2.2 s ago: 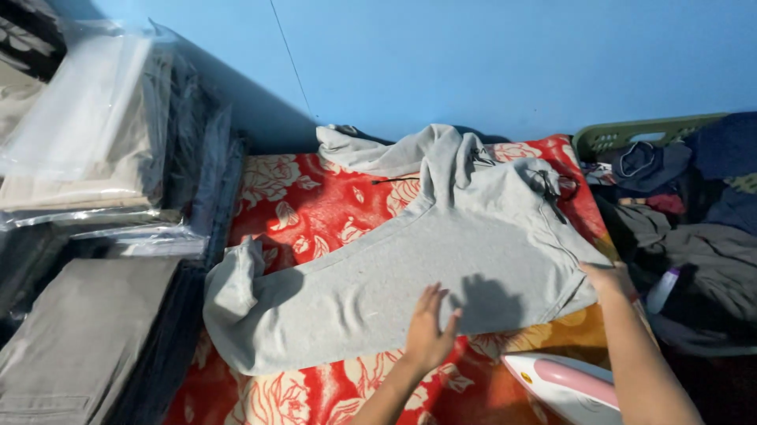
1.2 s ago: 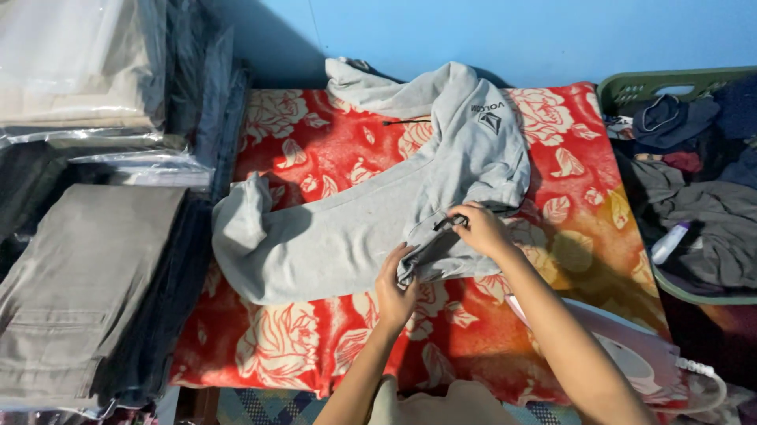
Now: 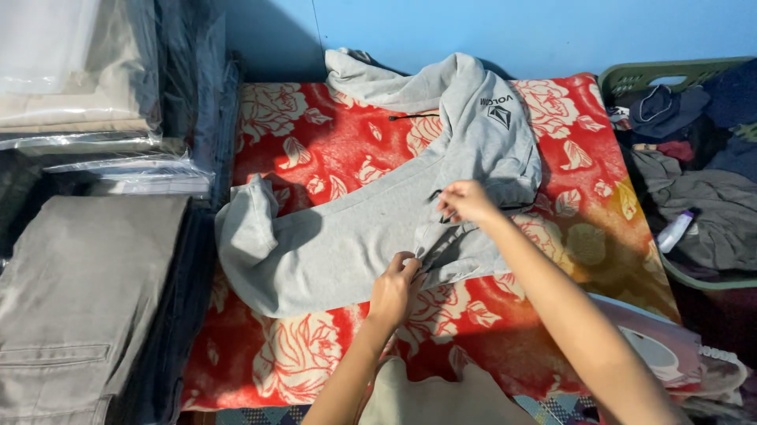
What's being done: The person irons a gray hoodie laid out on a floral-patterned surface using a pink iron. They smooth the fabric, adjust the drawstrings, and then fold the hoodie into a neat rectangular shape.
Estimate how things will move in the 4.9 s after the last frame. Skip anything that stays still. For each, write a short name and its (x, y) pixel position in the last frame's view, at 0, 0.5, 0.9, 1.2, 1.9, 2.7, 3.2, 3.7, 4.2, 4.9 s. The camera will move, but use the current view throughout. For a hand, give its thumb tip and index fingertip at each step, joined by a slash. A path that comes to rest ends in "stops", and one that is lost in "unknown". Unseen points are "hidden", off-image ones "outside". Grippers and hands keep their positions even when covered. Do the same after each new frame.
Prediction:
left hand: (420, 278)/(418, 270) (438, 290)/(434, 281) (443, 279)/(438, 278) (442, 274)/(437, 275) (438, 266)/(426, 276) (427, 268)/(420, 270) (425, 272)/(420, 274) (437, 271)/(418, 263) (450, 236)/(453, 230) (476, 251)/(469, 253)
right hand: (442, 195)/(439, 197) (473, 125)/(469, 127) (500, 74)/(491, 75) (524, 23)/(520, 25) (479, 242)/(479, 234) (583, 156)/(581, 164) (579, 6)/(571, 44) (486, 64)/(463, 38) (458, 222)/(464, 201) (517, 150)/(513, 147)

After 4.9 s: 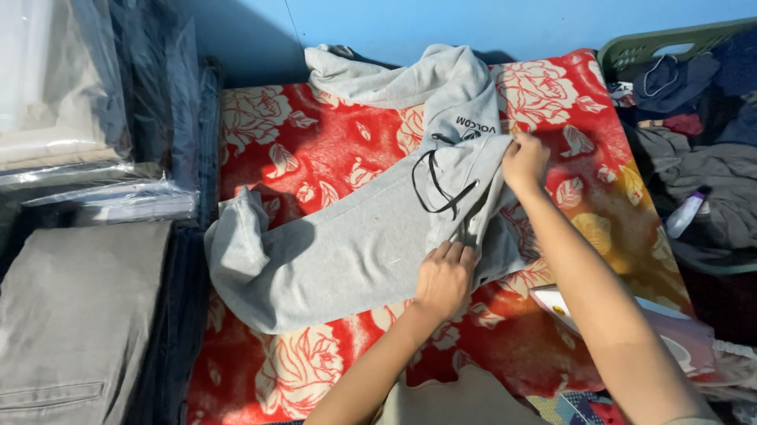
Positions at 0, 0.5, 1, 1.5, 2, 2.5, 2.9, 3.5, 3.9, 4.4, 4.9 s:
left hand: (475, 258)/(468, 261) (459, 255)/(459, 253) (447, 272)/(452, 269) (444, 296)/(443, 297) (423, 310)/(434, 290) (432, 308)/(430, 294) (439, 319)/(423, 317) (439, 282)/(446, 261) (437, 287)/(450, 265) (423, 292)/(436, 262) (445, 228)/(435, 238)
right hand: (516, 141)/(512, 138) (509, 142)/(522, 136) (526, 212)/(526, 211) (558, 198)/(581, 179) (548, 155)/(543, 157) (517, 160)/(518, 160) (534, 163)/(518, 159) (416, 183)/(417, 177) (470, 61)/(468, 44) (476, 201)/(483, 196) (436, 261)/(444, 270)

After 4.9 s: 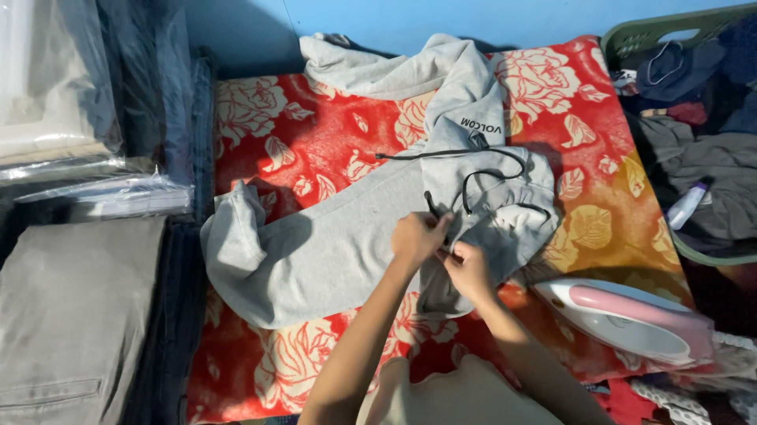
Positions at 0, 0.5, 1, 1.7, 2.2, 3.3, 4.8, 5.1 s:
gray sweatpants with black drawstring: (414, 191) (419, 188) (420, 191) (423, 188) (422, 188) (431, 187) stops
left hand: (450, 220)/(439, 230) (391, 155)/(396, 164) (339, 136)/(342, 140) (442, 228)/(439, 225) (402, 175)/(402, 177) (404, 183)/(403, 173) (490, 280)/(476, 246) (466, 288)/(464, 282)
right hand: (440, 252)/(448, 262) (435, 249)/(444, 240) (453, 245)/(453, 235) (435, 243)/(451, 228) (439, 225)/(442, 217) (466, 240)/(468, 231) (485, 236)/(501, 218) (531, 189)/(539, 181)

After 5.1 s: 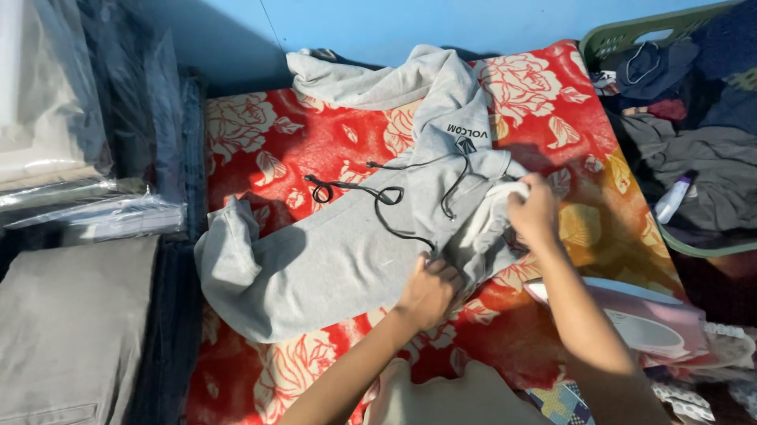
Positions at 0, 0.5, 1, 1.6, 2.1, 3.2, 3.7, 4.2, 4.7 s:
gray sweatpants with black drawstring: (412, 201) (406, 202) (414, 202) (408, 199) (415, 199) (418, 196) (422, 201) (420, 194) (426, 195)
left hand: (454, 296)/(453, 289) (479, 304)/(473, 301) (474, 308)/(468, 304) (461, 319)/(468, 302) (471, 299)/(458, 291) (500, 314)/(486, 316) (484, 356)/(456, 346) (457, 283)/(434, 263) (392, 230)/(385, 225)
right hand: (513, 193)/(520, 184) (478, 215)/(478, 199) (514, 125)/(519, 119) (490, 187)/(483, 181) (549, 128)/(543, 121) (559, 74)/(553, 65) (620, 57)/(595, 45) (603, 104)/(559, 96) (610, 93)/(585, 76)

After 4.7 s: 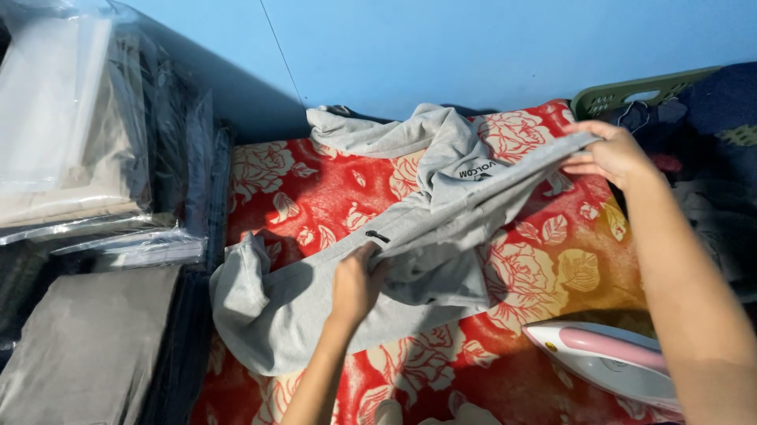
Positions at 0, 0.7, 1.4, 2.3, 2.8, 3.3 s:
gray sweatpants with black drawstring: (420, 234) (399, 232) (396, 233) (373, 200) (364, 161) (376, 232)
left hand: (387, 264)/(381, 260) (429, 325)/(417, 327) (435, 340)/(431, 331) (280, 150)/(275, 153) (241, 43)/(230, 29) (444, 198)/(459, 171)
right hand: (585, 148)/(562, 133) (427, 167)/(438, 147) (470, 151)/(460, 150) (556, 115)/(549, 90) (593, 45)/(601, 55) (502, 145)/(466, 167)

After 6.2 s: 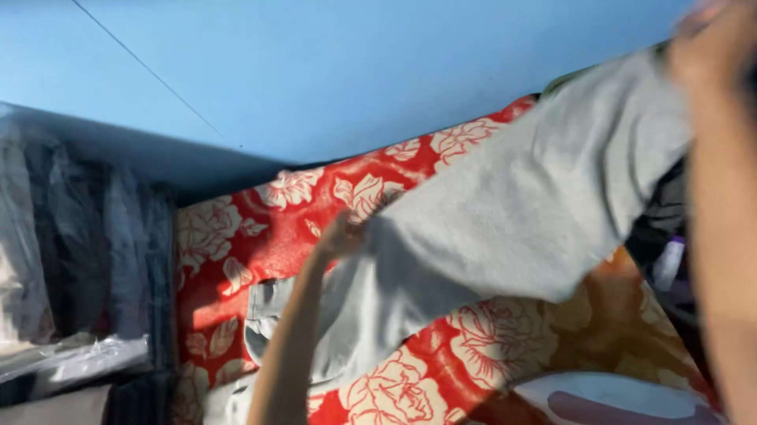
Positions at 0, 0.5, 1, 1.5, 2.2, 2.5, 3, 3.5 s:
gray sweatpants with black drawstring: (497, 230) (445, 257) (423, 281) (333, 345) (390, 288) (386, 300) (391, 270) (399, 265)
left hand: (360, 240)/(355, 209) (300, 366)/(274, 349) (277, 384)/(294, 355) (224, 422)/(212, 415) (240, 401)/(217, 399) (200, 409)/(188, 401) (235, 395)/(204, 375) (236, 391)/(209, 371)

